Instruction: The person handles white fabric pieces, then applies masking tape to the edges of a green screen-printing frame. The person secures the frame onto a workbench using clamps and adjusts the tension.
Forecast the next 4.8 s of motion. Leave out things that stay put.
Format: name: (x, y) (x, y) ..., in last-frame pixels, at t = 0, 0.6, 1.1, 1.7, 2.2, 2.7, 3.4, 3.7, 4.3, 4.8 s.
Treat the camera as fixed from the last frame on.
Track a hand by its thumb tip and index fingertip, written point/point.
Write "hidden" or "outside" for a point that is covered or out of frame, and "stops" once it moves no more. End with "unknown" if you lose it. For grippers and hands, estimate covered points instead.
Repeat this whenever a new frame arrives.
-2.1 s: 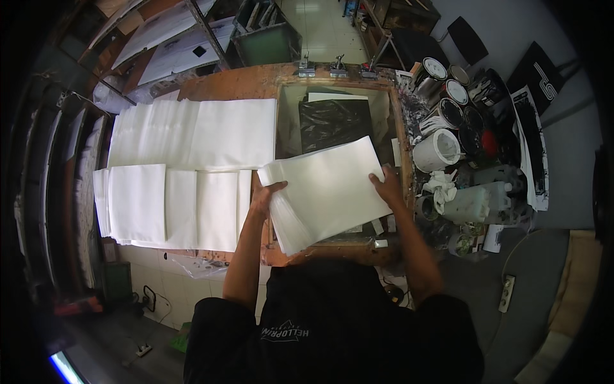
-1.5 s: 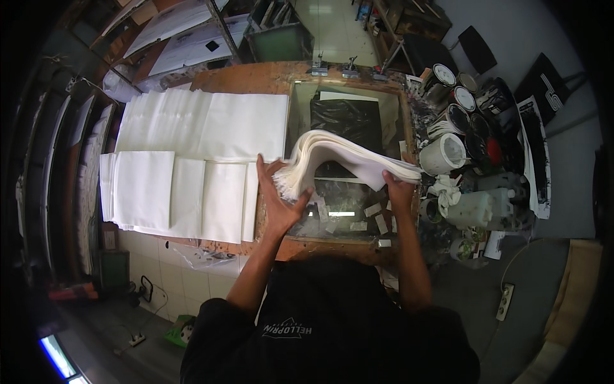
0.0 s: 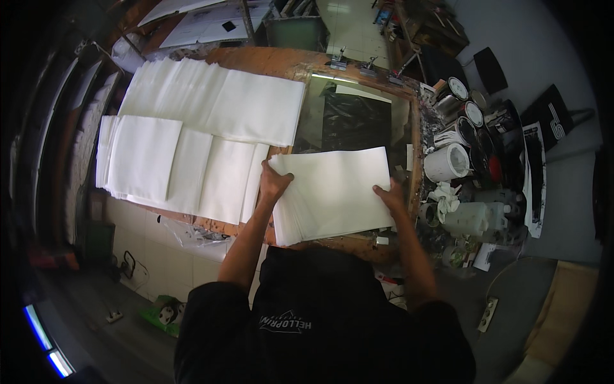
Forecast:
stack of white fabric pieces: (331, 192) (350, 160) (346, 183) (333, 187) (330, 187) (330, 185) (331, 188) (328, 185) (331, 185) (335, 180)
left hand: (290, 175)/(271, 162) (312, 181)/(268, 148) (301, 185)/(273, 150) (292, 162)/(265, 146) (365, 190)/(360, 168) (361, 186)/(360, 168) (326, 174)/(309, 158) (353, 188)/(352, 171) (299, 169)/(264, 157) (311, 164)/(278, 145)
right hand: (374, 188)/(380, 181) (387, 180)/(396, 173) (385, 197)/(392, 193) (371, 192)/(374, 185) (371, 193)/(375, 189) (368, 191)/(372, 190) (369, 197)/(372, 195) (368, 192)/(372, 190) (370, 189)/(374, 186) (376, 178)/(381, 175)

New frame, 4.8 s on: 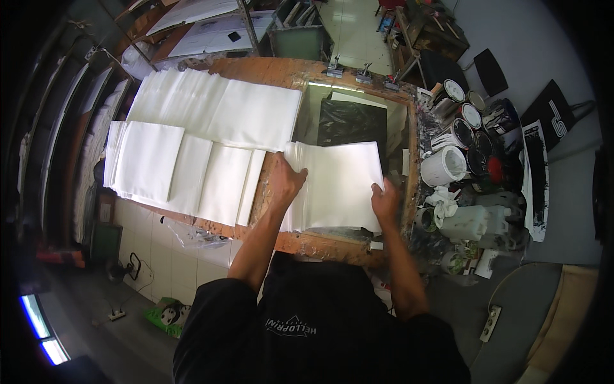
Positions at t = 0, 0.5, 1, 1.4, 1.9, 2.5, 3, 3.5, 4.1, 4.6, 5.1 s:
stack of white fabric pieces: (333, 185) (333, 176) (331, 188) (330, 179) (333, 170) (338, 178) (268, 215) (176, 286) (128, 267) (101, 229) (93, 190)
left hand: (309, 169)/(279, 151) (313, 182)/(280, 163) (300, 181)/(270, 158) (305, 179)/(268, 151) (304, 177)/(264, 165) (306, 188)/(277, 176) (235, 239)/(205, 224) (175, 305)/(167, 306) (129, 285)/(128, 293) (101, 245)/(100, 249) (91, 204)/(91, 208)
right hand: (374, 184)/(379, 181) (378, 191)/(382, 188) (372, 190)/(376, 187) (371, 185)/(376, 181) (376, 183)/(381, 183) (377, 186)/(388, 176) (330, 210)/(335, 189) (185, 268)/(191, 261) (127, 248)/(131, 243) (101, 216)/(104, 213) (94, 175)/(98, 172)

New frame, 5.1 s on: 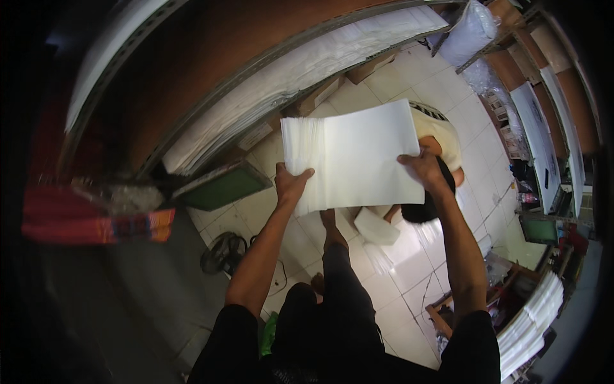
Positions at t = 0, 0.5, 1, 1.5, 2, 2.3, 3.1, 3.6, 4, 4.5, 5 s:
stack of white fabric pieces: (351, 158) (333, 76) (322, 71) (315, 76) (297, 78) (285, 85) hidden hidden hidden hidden hidden
green screen-printing frame: (223, 186) (223, 186) (223, 186) (223, 186) (223, 186) (223, 186) (223, 186) (223, 186) (225, 187) (265, 220) (274, 338)
left hand: (312, 172)/(291, 166) (298, 87)/(284, 88) (263, 77)/(255, 76) (242, 79)/(238, 80) (236, 77)/(236, 78) (247, 78)/(248, 77) (309, 221)/(303, 204) (235, 220)/(229, 205) (222, 179)/(222, 170) (222, 228)/(227, 213) (198, 334)/(199, 326)
right hand: (401, 159)/(407, 159) (371, 67)/(382, 69) (349, 35)/(350, 37) (341, 26)/(340, 25) (311, 33)/(312, 27) (294, 56)/(292, 53) (329, 282)/(334, 270) (345, 325)/(353, 317) (351, 312)/(355, 306) (341, 307)/(356, 291) (335, 330)/(366, 302)

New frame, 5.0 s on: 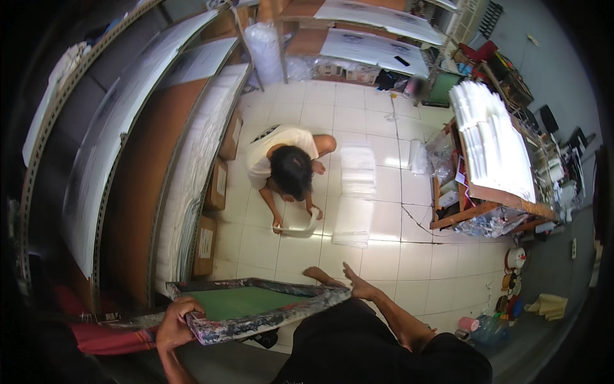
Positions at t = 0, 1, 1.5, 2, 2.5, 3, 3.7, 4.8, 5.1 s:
green screen-printing frame: (254, 305) (530, 195) (545, 201) (532, 203) (530, 181) (531, 183) stops
left hand: (207, 326)/(200, 314) (540, 116)/(538, 120) (545, 169)/(539, 172) (532, 182)/(528, 185) (522, 174)/(517, 175) (519, 180)/(514, 172) (550, 199)/(549, 190) (565, 210)/(564, 205) (555, 222)/(554, 221)
right hand: (339, 298)/(343, 264) (552, 262)/(543, 258) (562, 254)/(555, 251) (554, 228)/(544, 232) (553, 200)/(545, 207) (547, 199)/(543, 201) (558, 227)/(559, 222) (567, 218)/(568, 215) (562, 229)/(561, 225)

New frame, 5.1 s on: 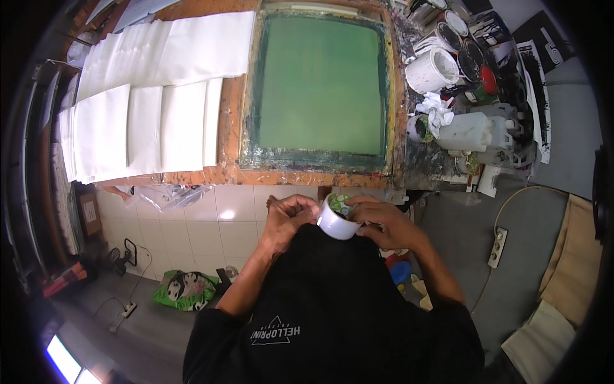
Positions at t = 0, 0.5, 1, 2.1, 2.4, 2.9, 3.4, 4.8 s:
roll of tape: (339, 216) (417, 169) (404, 163) (404, 164) (404, 164) (403, 164) (406, 165) (401, 161)
left hand: (316, 207)/(317, 204) (239, 157)/(237, 162) (236, 152)/(231, 157) (237, 149)/(232, 153) (239, 149)/(233, 153) (350, 169)/(334, 134) (257, 146)/(229, 141) (379, 153)/(390, 145)
right hand: (358, 235)/(355, 223) (406, 166)/(413, 167) (390, 158)/(405, 163) (386, 157)/(401, 157) (386, 158)/(401, 157) (386, 157)/(402, 158) (388, 157)/(404, 158) (375, 197)/(380, 197)

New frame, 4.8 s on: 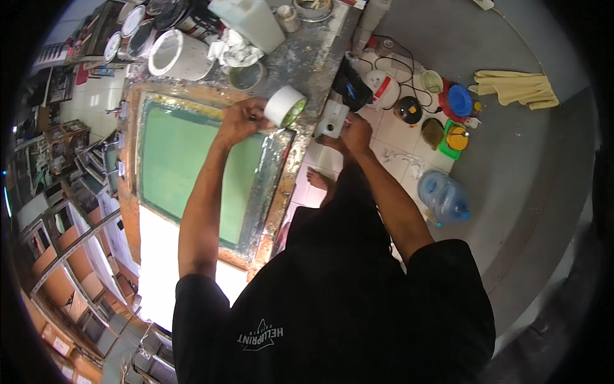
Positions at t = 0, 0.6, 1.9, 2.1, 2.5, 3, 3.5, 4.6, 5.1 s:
roll of tape: (285, 107) (295, 98) (304, 99) (303, 102) (304, 104) (302, 103) (290, 109) (171, 186) (139, 107)
orange utility knife: hidden (337, 161) (289, 140) (295, 148) (299, 143) (314, 149) (319, 64) hidden (219, 107)
left hand: (273, 127)/(271, 106) (273, 114)/(277, 99) (280, 110)/(278, 95) (279, 111)/(277, 99) (279, 112)/(278, 100) (278, 111)/(277, 101) (267, 127)/(264, 118) (168, 200)/(168, 197) (148, 205)/(150, 204)
right hand: (340, 122)/(342, 116) (353, 171)/(350, 163) (312, 150)/(307, 140) (318, 154)/(315, 146) (319, 152)/(318, 144) (335, 159)/(333, 149) (343, 75)/(336, 60) (187, 196)/(162, 181) (127, 107)/(135, 96)

